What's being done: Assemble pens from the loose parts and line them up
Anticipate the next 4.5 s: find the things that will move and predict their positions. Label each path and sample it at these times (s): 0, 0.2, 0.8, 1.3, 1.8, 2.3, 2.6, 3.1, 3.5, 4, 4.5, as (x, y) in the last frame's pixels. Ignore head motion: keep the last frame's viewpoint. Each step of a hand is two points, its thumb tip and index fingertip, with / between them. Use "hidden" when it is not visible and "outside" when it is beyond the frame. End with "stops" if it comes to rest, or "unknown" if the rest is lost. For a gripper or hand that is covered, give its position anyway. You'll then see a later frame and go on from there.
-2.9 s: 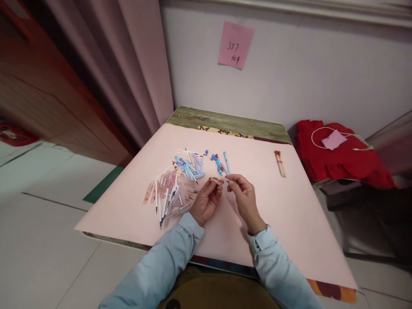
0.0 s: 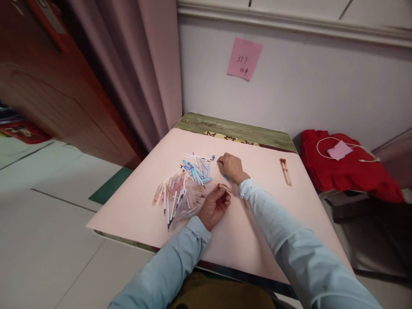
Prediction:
right hand: (221, 162)/(220, 163) (220, 162)/(222, 163) (218, 170)/(219, 173) (222, 169)/(222, 170) (218, 174)/(218, 175) (213, 168)/(212, 169) (215, 169)/(215, 171) (224, 176)/(224, 179) (219, 176)/(219, 180) (229, 179)/(226, 176) (232, 182)/(232, 184)

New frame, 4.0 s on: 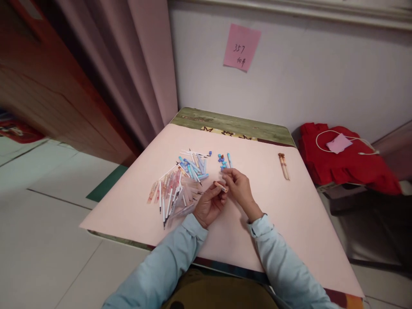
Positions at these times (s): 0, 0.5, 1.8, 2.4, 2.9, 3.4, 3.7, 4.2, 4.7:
peach pen front barrel: (220, 186) (222, 184) (216, 182) (235, 208) (225, 192) (216, 187) stops
left hand: (222, 187)/(222, 184) (222, 183)/(224, 184) (215, 182)/(218, 183) (237, 210)/(238, 208) (226, 191)/(227, 190) (214, 184)/(217, 186) stops
right hand: (225, 175)/(223, 173) (228, 179)/(229, 180) (223, 185)/(222, 183) (236, 175)/(234, 176) (223, 172)/(221, 173) (227, 175)/(224, 176) (229, 188)/(226, 186) (246, 181)/(242, 181) (235, 180)/(232, 179)

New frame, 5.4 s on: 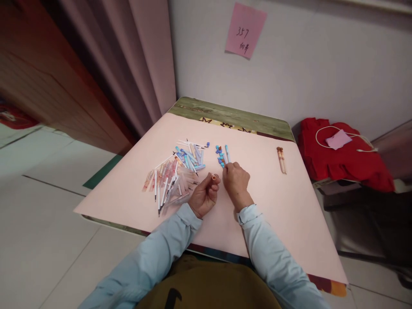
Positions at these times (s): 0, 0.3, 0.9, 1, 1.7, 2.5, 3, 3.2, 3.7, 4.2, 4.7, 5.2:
peach pen front barrel: (213, 179) (213, 178) (213, 177) (213, 177) (214, 178) (214, 177) (214, 174) (213, 172) (214, 172) (209, 169) (211, 170) (211, 172)
right hand: (227, 167)/(227, 169) (227, 168)/(226, 170) (234, 167)/(232, 167) (232, 168)/(231, 165) (234, 168)/(233, 169) (237, 169)/(237, 170) (226, 178)/(225, 178) (227, 171)/(222, 177) (220, 174)/(217, 178) (221, 174)/(221, 175) (221, 175)/(221, 175) (241, 165)/(238, 171)

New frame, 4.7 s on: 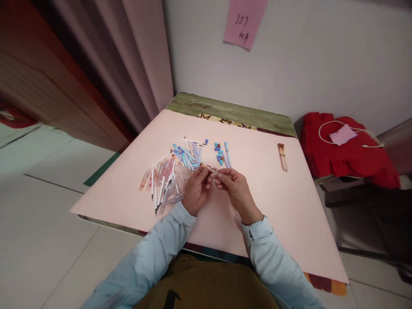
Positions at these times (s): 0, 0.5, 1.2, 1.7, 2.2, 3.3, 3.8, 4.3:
peach pen body with white refill: (234, 173) (234, 173) (234, 173) hidden hidden (240, 165) (234, 175) (236, 170)
right hand: (218, 174)/(219, 173) (239, 163)/(236, 169) (235, 178)/(233, 179) (219, 178)/(214, 175) (224, 173)/(220, 170) (241, 170)/(242, 172) (237, 177)/(237, 179) (235, 171)/(233, 167)

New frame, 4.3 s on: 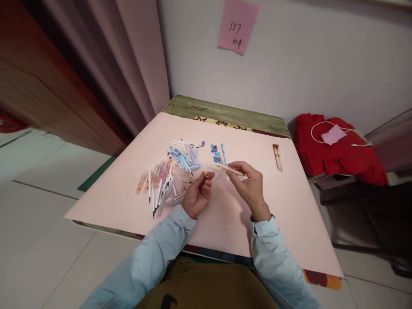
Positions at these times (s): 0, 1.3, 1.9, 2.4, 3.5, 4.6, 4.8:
peach pen front barrel: (207, 174) (204, 171) (200, 172) stops
peach pen body with white refill: (232, 170) (228, 173) (230, 176) (229, 176) (223, 177) stops
right hand: (231, 171)/(229, 167) (230, 174)/(230, 173) (231, 177)/(231, 178) (230, 177)/(231, 179) (222, 179)/(219, 176) (218, 176)/(221, 173) (217, 178)/(223, 174)

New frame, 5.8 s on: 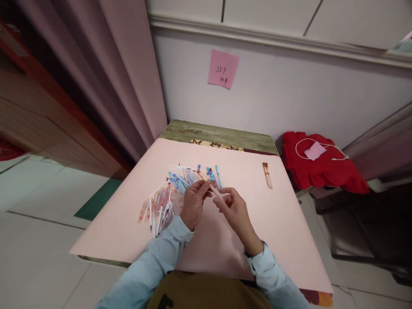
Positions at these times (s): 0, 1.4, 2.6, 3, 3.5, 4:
peach pen front barrel: (203, 178) (212, 182) (208, 191) (210, 193) (212, 187) (212, 189)
peach pen body with white refill: (218, 194) (218, 198) (213, 205) (214, 206) stops
left hand: (211, 183)/(213, 183) (218, 189)/(219, 191) (208, 184)/(208, 188) (210, 183)/(212, 186) (219, 193)/(220, 200) (219, 194)/(221, 202)
right hand: (216, 196)/(219, 198) (215, 203)/(214, 203) (212, 211)/(213, 213) (214, 210)/(212, 213) (216, 206)/(213, 207) (219, 205)/(211, 212)

